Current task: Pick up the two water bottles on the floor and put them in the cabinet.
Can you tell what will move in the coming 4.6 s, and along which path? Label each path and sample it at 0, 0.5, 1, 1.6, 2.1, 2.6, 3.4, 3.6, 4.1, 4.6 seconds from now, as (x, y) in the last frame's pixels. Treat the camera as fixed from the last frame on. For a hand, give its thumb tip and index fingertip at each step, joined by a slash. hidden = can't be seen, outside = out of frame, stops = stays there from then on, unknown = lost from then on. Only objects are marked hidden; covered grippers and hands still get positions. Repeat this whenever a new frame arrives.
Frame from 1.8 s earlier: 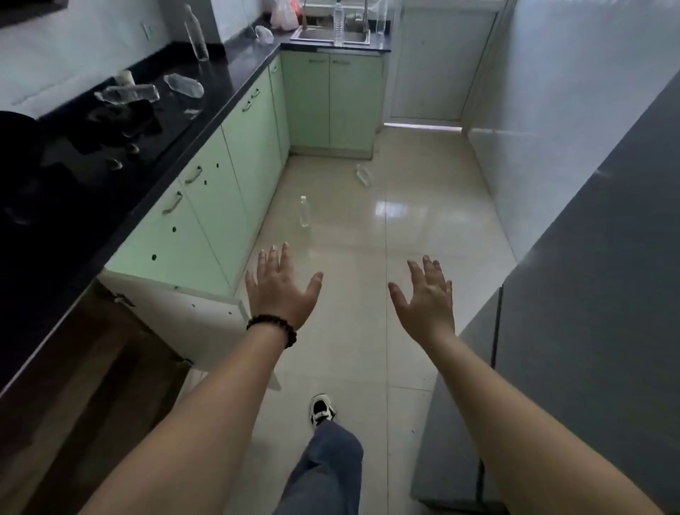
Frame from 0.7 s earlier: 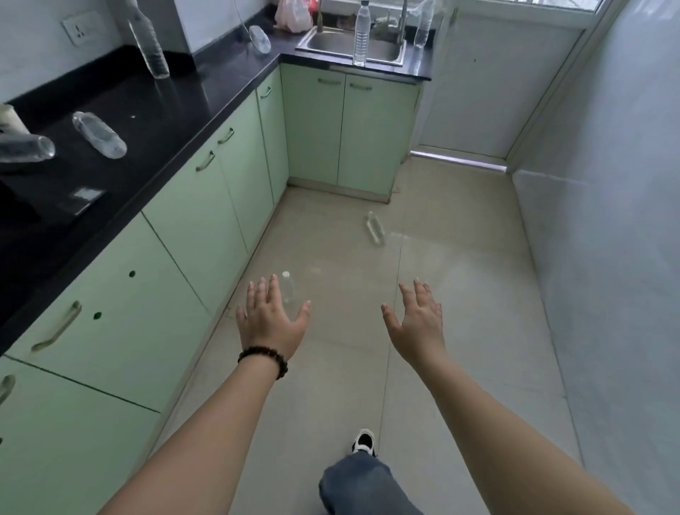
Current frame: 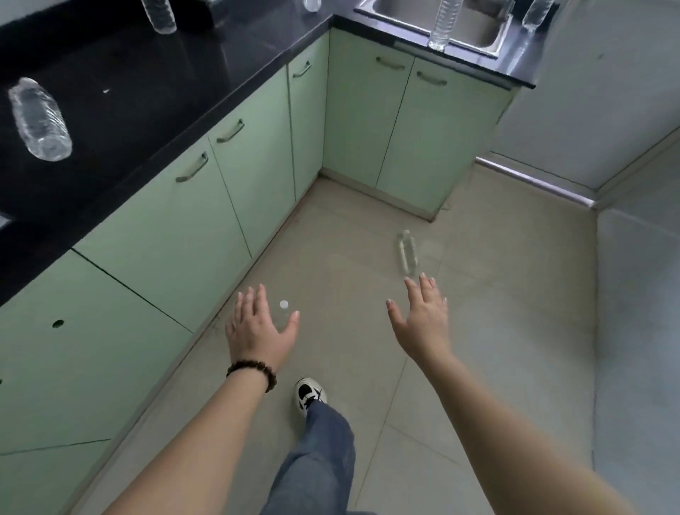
clear water bottle with white cap: (283, 314) (283, 314) (283, 314) (290, 298) (334, 239) (387, 216) (364, 220) (363, 218) (374, 170) (382, 98)
clear water bottle with white cap: (408, 255) (408, 255) (408, 255) (408, 255) (408, 255) (408, 255) (403, 250) (405, 248) (424, 171) (455, 76)
left hand: (293, 310)/(256, 285) (278, 283)/(250, 270) (295, 307)/(268, 299) (299, 296)/(287, 290) (346, 238)/(333, 230) (401, 214)/(389, 207) (375, 220)/(367, 214) (374, 218)/(365, 212) (388, 167)/(375, 161) (401, 83)/(380, 83)
right hand: (390, 297)/(408, 274) (339, 240)/(348, 226) (323, 273)/(327, 263) (331, 267)/(335, 258) (384, 231)/(392, 223) (434, 217)/(440, 212) (397, 244)/(412, 236) (402, 242)/(412, 235) (420, 168)/(431, 157) (446, 73)/(458, 54)

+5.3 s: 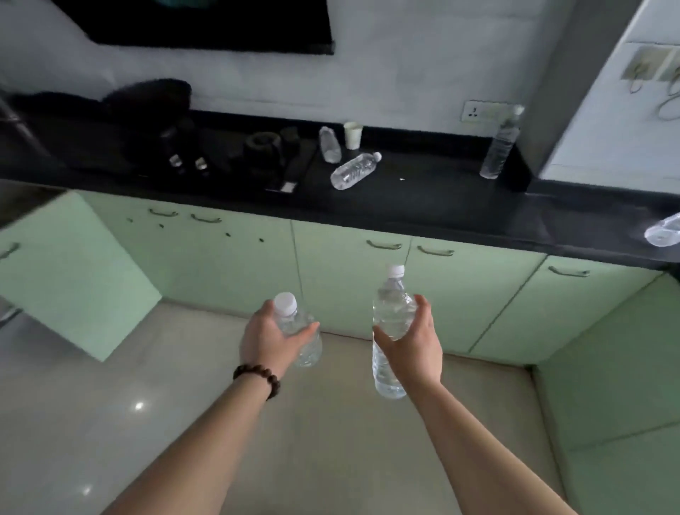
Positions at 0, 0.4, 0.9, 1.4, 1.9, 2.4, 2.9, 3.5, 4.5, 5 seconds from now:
clear water bottle with white cap: (297, 330) (50, 377) outside outside outside outside outside outside (61, 216) (48, 210)
clear water bottle with white cap: (393, 331) (176, 346) outside outside outside outside outside (26, 229) (73, 216) (56, 211)
left hand: (317, 321)/(290, 313) (66, 362)/(37, 358) outside outside outside outside outside (4, 217)/(2, 213) (57, 202)/(63, 203) (44, 207)/(53, 200)
right hand: (375, 326)/(410, 296) (148, 349)/(185, 306) outside outside outside outside outside (17, 227)/(37, 218) (63, 201)/(78, 202) (50, 205)/(63, 201)

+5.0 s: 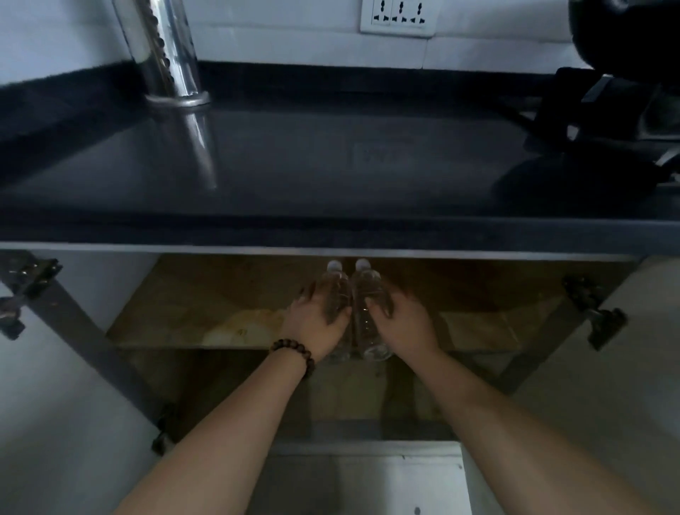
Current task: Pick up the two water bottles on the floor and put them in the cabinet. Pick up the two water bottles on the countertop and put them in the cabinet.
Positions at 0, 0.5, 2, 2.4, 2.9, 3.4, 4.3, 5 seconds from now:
left hand: (353, 304)/(338, 282) (381, 331)/(337, 289) unknown
right hand: (369, 296)/(374, 281) (439, 300)/(460, 270) unknown

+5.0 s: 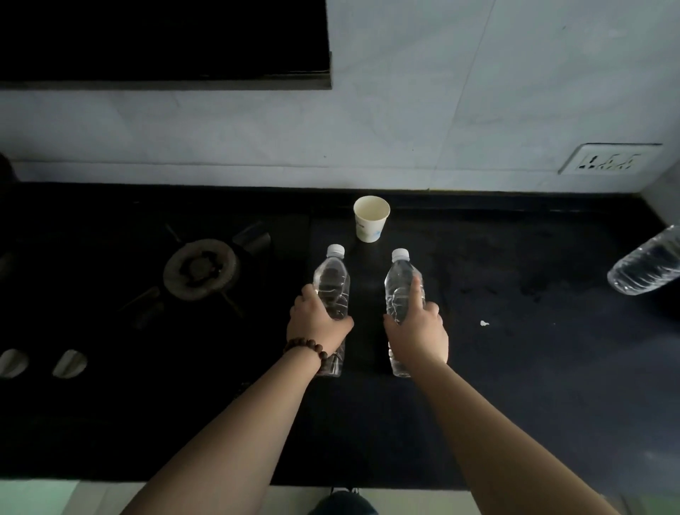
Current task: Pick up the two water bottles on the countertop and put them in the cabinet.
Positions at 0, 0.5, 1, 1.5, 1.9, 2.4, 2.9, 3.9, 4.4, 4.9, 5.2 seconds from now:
clear water bottle with white cap: (331, 308) (164, 420) outside hidden hidden hidden outside outside outside outside outside
clear water bottle with white cap: (404, 310) (275, 387) outside outside outside outside outside outside outside outside outside
left hand: (351, 317)/(318, 294) (199, 425)/(147, 399) outside unknown
right hand: (391, 312)/(421, 274) (253, 402)/(290, 335) outside outside outside outside outside outside outside outside outside

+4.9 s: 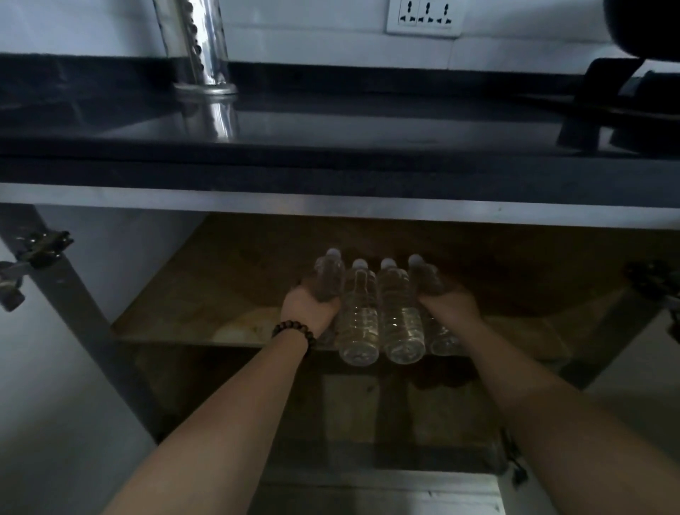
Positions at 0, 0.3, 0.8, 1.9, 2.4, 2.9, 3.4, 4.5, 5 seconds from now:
clear water bottle with white cap: (327, 295) (329, 287) (323, 200) hidden hidden hidden hidden hidden hidden
clear water bottle with white cap: (432, 304) (437, 302) (481, 213) hidden hidden hidden hidden hidden hidden
left hand: (342, 294)/(333, 289) (352, 294)/(330, 278) (370, 288)/(309, 246) unknown
right hand: (408, 287)/(421, 275) (408, 295)/(419, 280) (444, 313)/(488, 277) unknown

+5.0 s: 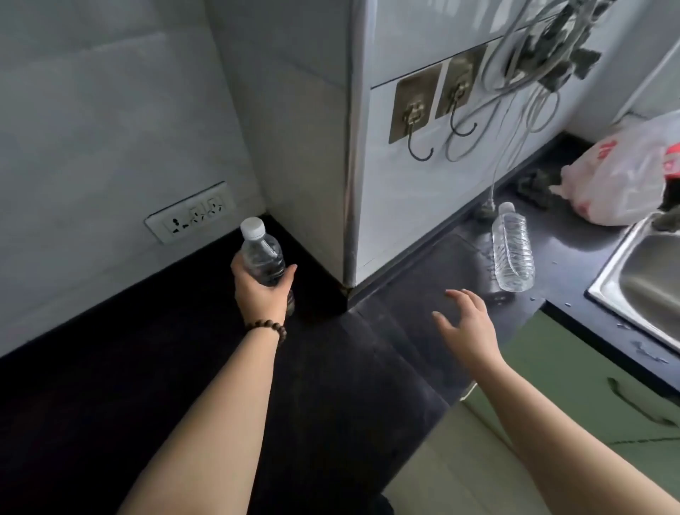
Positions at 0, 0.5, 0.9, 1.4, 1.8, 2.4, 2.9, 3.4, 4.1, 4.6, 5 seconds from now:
clear water bottle with white cap: (266, 268) (303, 307) (395, 296) (434, 273) (439, 287) (390, 410) outside hidden hidden hidden hidden
clear water bottle with white cap: (512, 248) (512, 248) (511, 246) (495, 252) (499, 256) (439, 336) outside hidden hidden hidden hidden
left hand: (296, 266)/(250, 250) (336, 296)/(294, 282) (432, 286)/(397, 265) (473, 262)/(437, 238) (476, 275)/(450, 252) (430, 384)/(391, 385) outside unknown
right hand: (435, 313)/(447, 291) (457, 286)/(467, 265) (513, 243)/(529, 229) (493, 240)/(520, 215) (509, 247)/(522, 219) (461, 351)/(458, 292) outside unknown

